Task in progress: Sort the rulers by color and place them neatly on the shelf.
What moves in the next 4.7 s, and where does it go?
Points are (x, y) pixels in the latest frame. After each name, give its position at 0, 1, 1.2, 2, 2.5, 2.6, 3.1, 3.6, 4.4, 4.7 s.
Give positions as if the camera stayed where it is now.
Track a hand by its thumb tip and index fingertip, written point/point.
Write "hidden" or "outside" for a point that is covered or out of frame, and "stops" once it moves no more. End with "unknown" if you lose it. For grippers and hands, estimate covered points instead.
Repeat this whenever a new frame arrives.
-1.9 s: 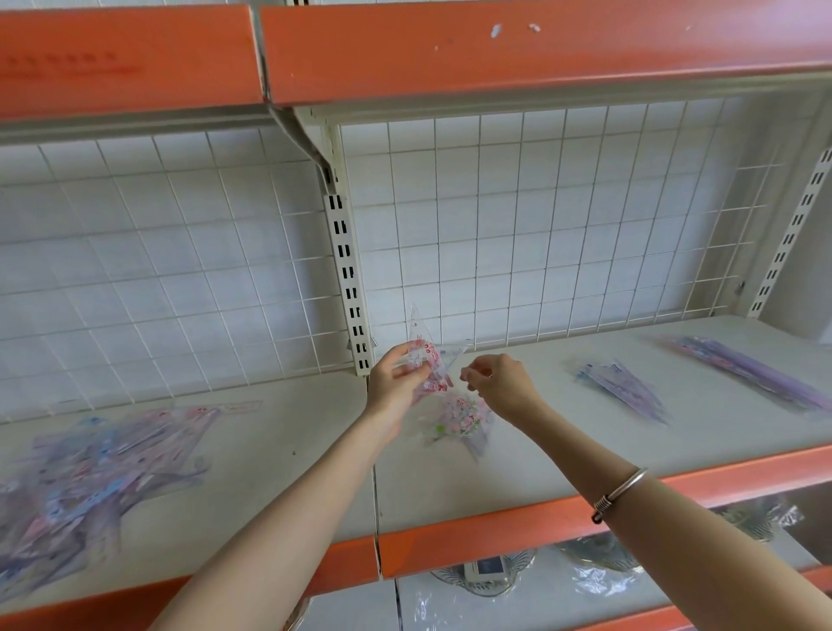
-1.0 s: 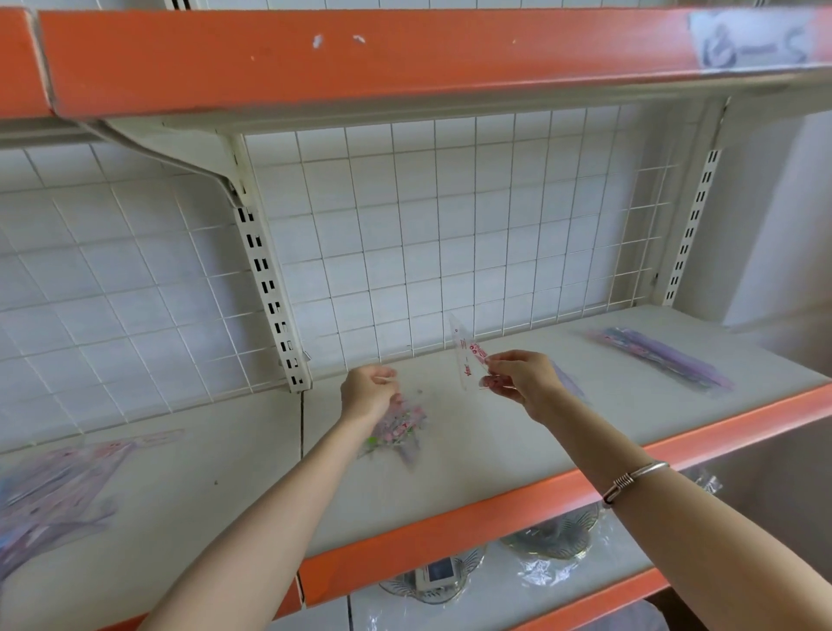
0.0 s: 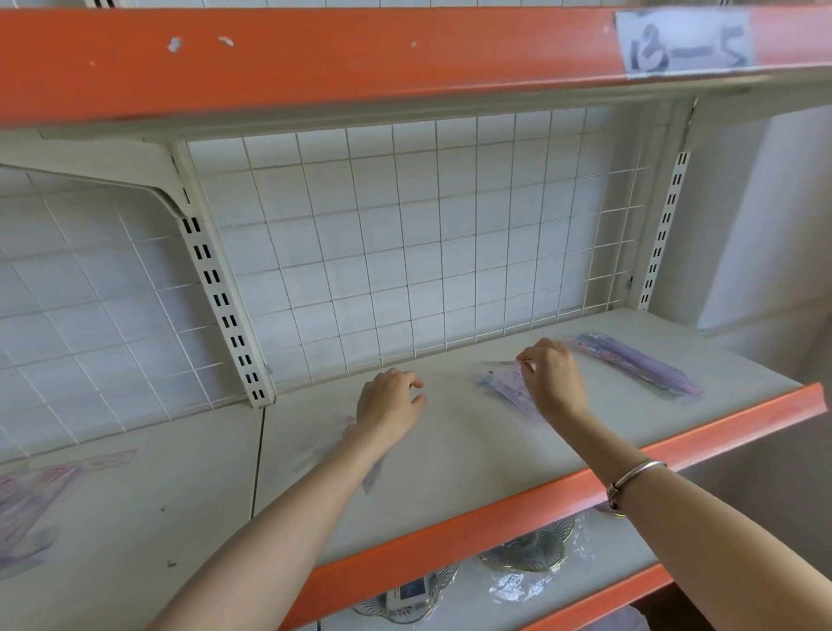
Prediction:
left hand: (418, 387)/(418, 378) (190, 436)/(196, 425) (76, 478)/(85, 464) outside outside outside outside outside outside outside
right hand: (531, 365)/(522, 365) (285, 410)/(281, 401) (190, 440)/(184, 430) outside outside outside outside outside outside outside

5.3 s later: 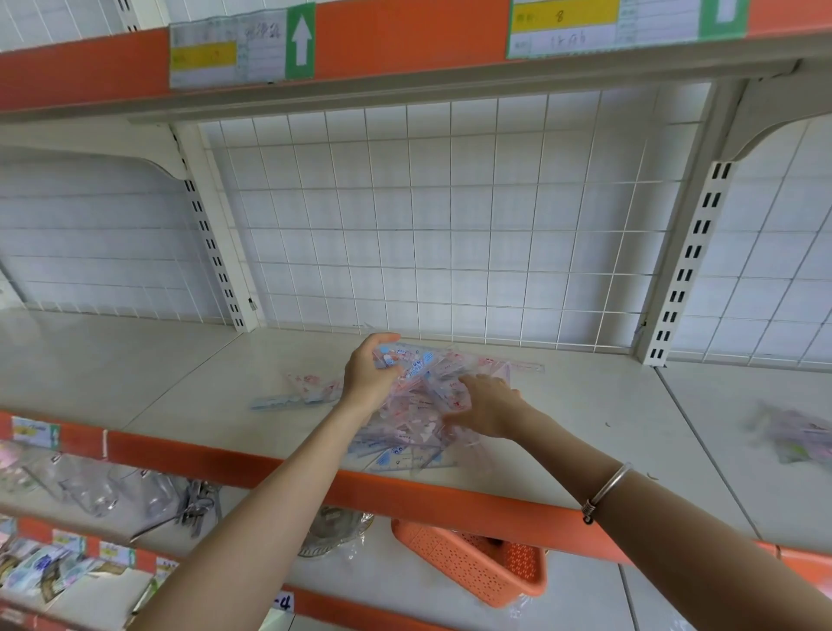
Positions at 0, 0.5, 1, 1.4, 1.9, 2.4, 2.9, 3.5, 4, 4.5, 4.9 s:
blue-patterned triangle ruler: (407, 360) (408, 358) (427, 365) (448, 366) (455, 372) (455, 374) (438, 372) (435, 370) (444, 366) (483, 368) (516, 369)
long pink-patterned triangle ruler: hidden hidden (489, 381) (481, 359) (462, 359) (462, 355) (448, 359) (442, 357) (453, 351) (495, 357) (524, 355)
small pink-patterned triangle ruler: hidden hidden hidden hidden hidden hidden hidden hidden hidden (493, 384) (529, 390)
blue-patterned straight ruler: hidden hidden hidden hidden hidden hidden (486, 382) (483, 380) (511, 359) (515, 353) (545, 356)
left hand: (403, 364)/(398, 336) (404, 359)/(398, 333) (423, 366)/(425, 350) (439, 356)/(446, 353) (462, 367)/(466, 359) (471, 378)/(454, 352) (444, 380)/(436, 346) (438, 376)/(432, 343) (450, 376)/(443, 343) (494, 381)/(488, 350) (542, 378)/(525, 358)
right hand: (440, 419)/(459, 381) (482, 400)/(484, 386) (517, 394)/(500, 376) (517, 379)/(488, 347) (492, 391)/(468, 357) (471, 398)/(480, 344) (488, 418)/(497, 383) (500, 426)/(500, 382) (525, 402)/(525, 365) (539, 392)/(535, 364) (564, 391)/(570, 381)

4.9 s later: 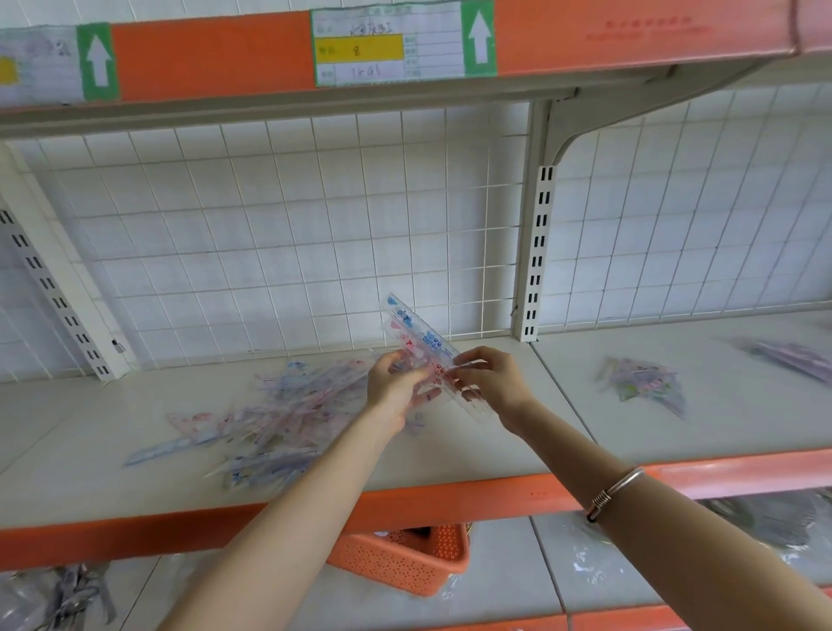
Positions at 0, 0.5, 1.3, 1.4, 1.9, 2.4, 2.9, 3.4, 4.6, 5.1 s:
blue-patterned triangle ruler: (411, 366) (474, 357) (739, 336) (762, 337) (787, 316) (779, 313) outside outside outside (799, 315)
long pink-patterned triangle ruler: (416, 351) (486, 351) (758, 332) (782, 333) (811, 315) (800, 310) outside outside outside outside
small pink-patterned triangle ruler: (425, 383) (493, 377) (766, 359) (790, 360) (815, 342) (804, 339) outside outside outside (799, 336)
blue-patterned straight ruler: (433, 349) (493, 348) (751, 330) (778, 331) (812, 315) (817, 311) outside outside outside outside
left hand: (434, 370)/(418, 354) (503, 364)/(486, 350) (777, 344)/(737, 321) (803, 346)/(759, 323) (819, 332)/(793, 304) (804, 329)/(780, 302) outside outside outside (785, 326)/(792, 303)
right hand: (454, 378)/(457, 368) (519, 376)/(516, 360) (803, 361)/(794, 344) (829, 363)/(827, 345) outside outside outside outside outside outside

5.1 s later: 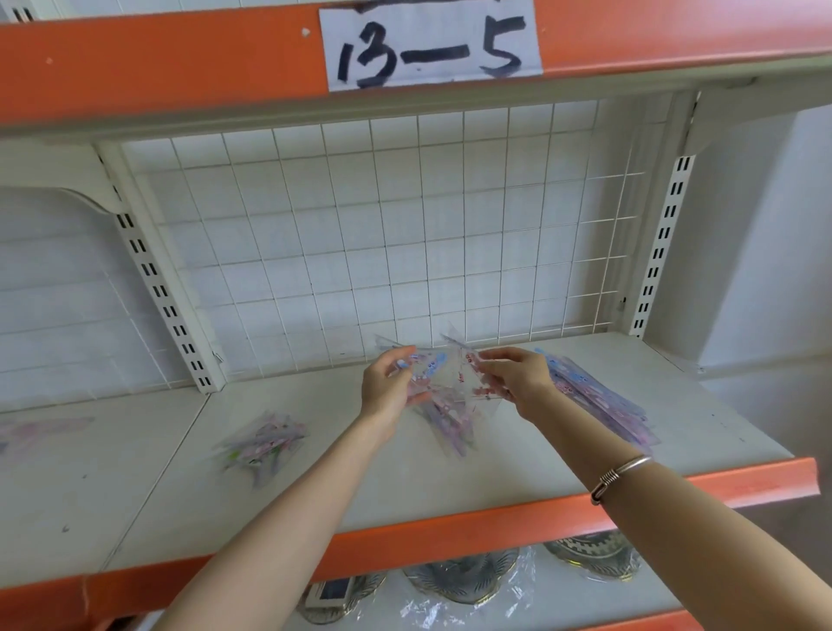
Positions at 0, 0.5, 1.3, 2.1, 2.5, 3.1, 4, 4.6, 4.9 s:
blue-patterned triangle ruler: (422, 363) (400, 361) (412, 363) (413, 357) (410, 359) (417, 359) (274, 423) (273, 433) (273, 433)
long pink-patterned triangle ruler: (473, 370) (446, 406) hidden hidden hidden hidden hidden hidden hidden
small pink-patterned triangle ruler: (420, 386) (392, 380) (396, 388) (390, 394) (390, 391) (364, 378) (253, 462) (253, 462) hidden
left hand: (407, 375)/(417, 350) (393, 366)/(349, 329) (402, 369)/(394, 349) (403, 375)/(394, 361) (396, 365)/(395, 358) (353, 373)/(355, 354) (215, 417)/(225, 403) (140, 448)/(152, 430) (73, 471)/(83, 453)
right hand: (479, 370)/(480, 360) (454, 403)/(451, 396) (438, 372)/(435, 367) (431, 359)/(433, 357) (421, 369)/(422, 361) (431, 366)/(432, 355) (285, 424)/(279, 413) (254, 429)/(238, 418) (213, 439)/(196, 428)

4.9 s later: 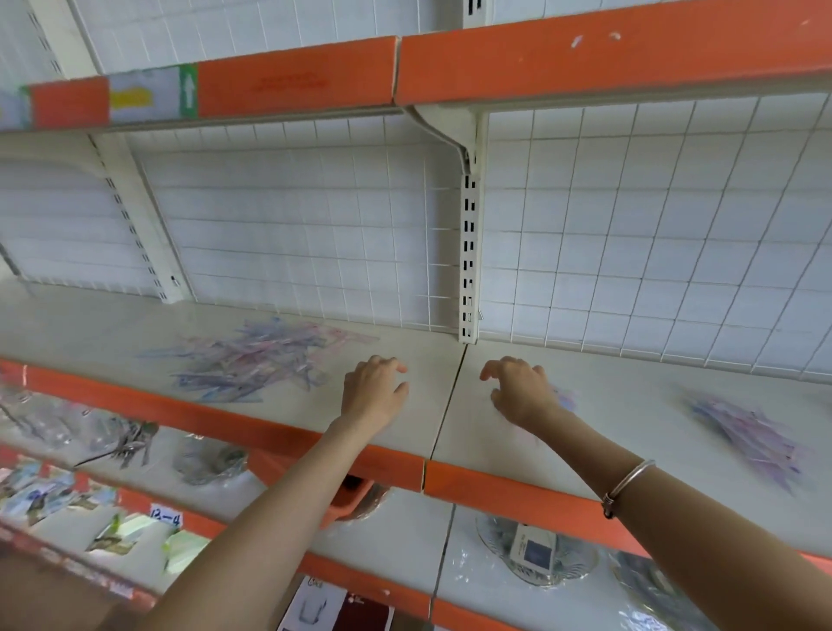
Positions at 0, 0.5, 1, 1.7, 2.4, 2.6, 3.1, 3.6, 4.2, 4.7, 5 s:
pink-patterned straight ruler: hidden hidden hidden hidden hidden hidden (264, 337) (285, 319) (282, 295) (276, 298) (277, 302)
bunch of pink-patterned triangle rulers: hidden hidden hidden hidden hidden (207, 352) (207, 352) (216, 334) (213, 311) (228, 324) (236, 326)
left hand: (404, 376)/(404, 364) (338, 384)/(332, 367) (279, 386)/(270, 342) (246, 382)/(256, 340) (217, 376)/(250, 338) (215, 367)/(247, 345) (205, 346)/(241, 324) (229, 327)/(246, 312) (242, 308)/(245, 281) (248, 313)/(255, 305) (253, 317)/(259, 309)
right hand: (502, 384)/(482, 371) (438, 380)/(422, 366) (334, 360)/(327, 345) (254, 391)/(279, 347) (272, 390)/(285, 356) (269, 393)/(280, 359) (267, 363)/(273, 364) (270, 343)/(273, 337) (264, 335)/(267, 329) (266, 339)/(269, 326) (265, 342)/(274, 324)

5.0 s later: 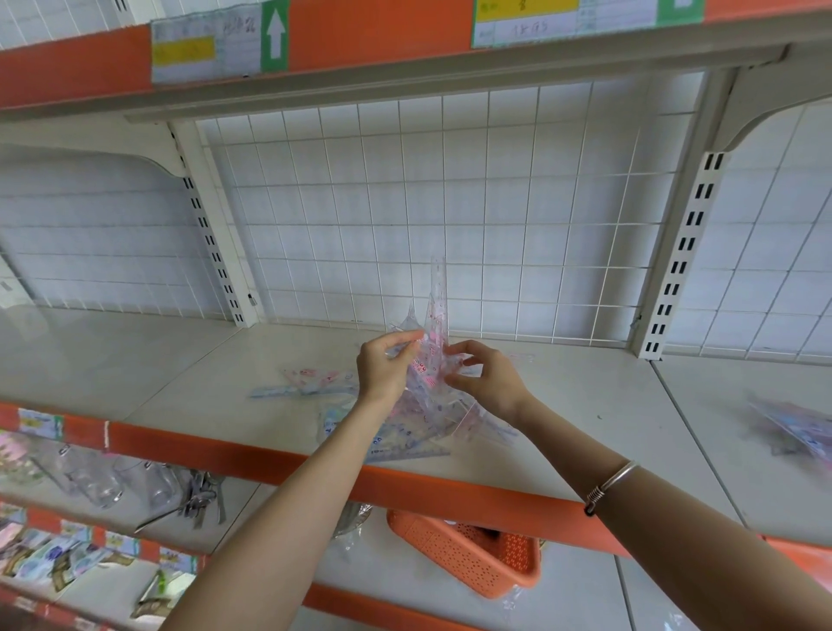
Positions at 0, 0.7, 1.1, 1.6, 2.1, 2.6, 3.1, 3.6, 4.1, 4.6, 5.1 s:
pink-patterned straight ruler: (435, 321) (470, 327) (504, 323) (556, 335) (529, 356) (652, 379) outside outside outside outside outside
bunch of pink-patterned triangle rulers: (422, 358) (451, 367) (467, 360) (485, 358) (499, 355) (625, 373) outside outside outside outside outside
left hand: (415, 343)/(418, 332) (440, 355)/(445, 343) (452, 347)/(456, 334) (461, 351)/(463, 338) (481, 357)/(477, 332) (591, 374)/(597, 345) outside outside outside outside outside
right hand: (443, 375)/(444, 351) (477, 342)/(474, 344) (504, 342)/(503, 342) (555, 354)/(556, 350) (536, 368)/(536, 371) (667, 393)/(661, 389) outside outside outside outside outside

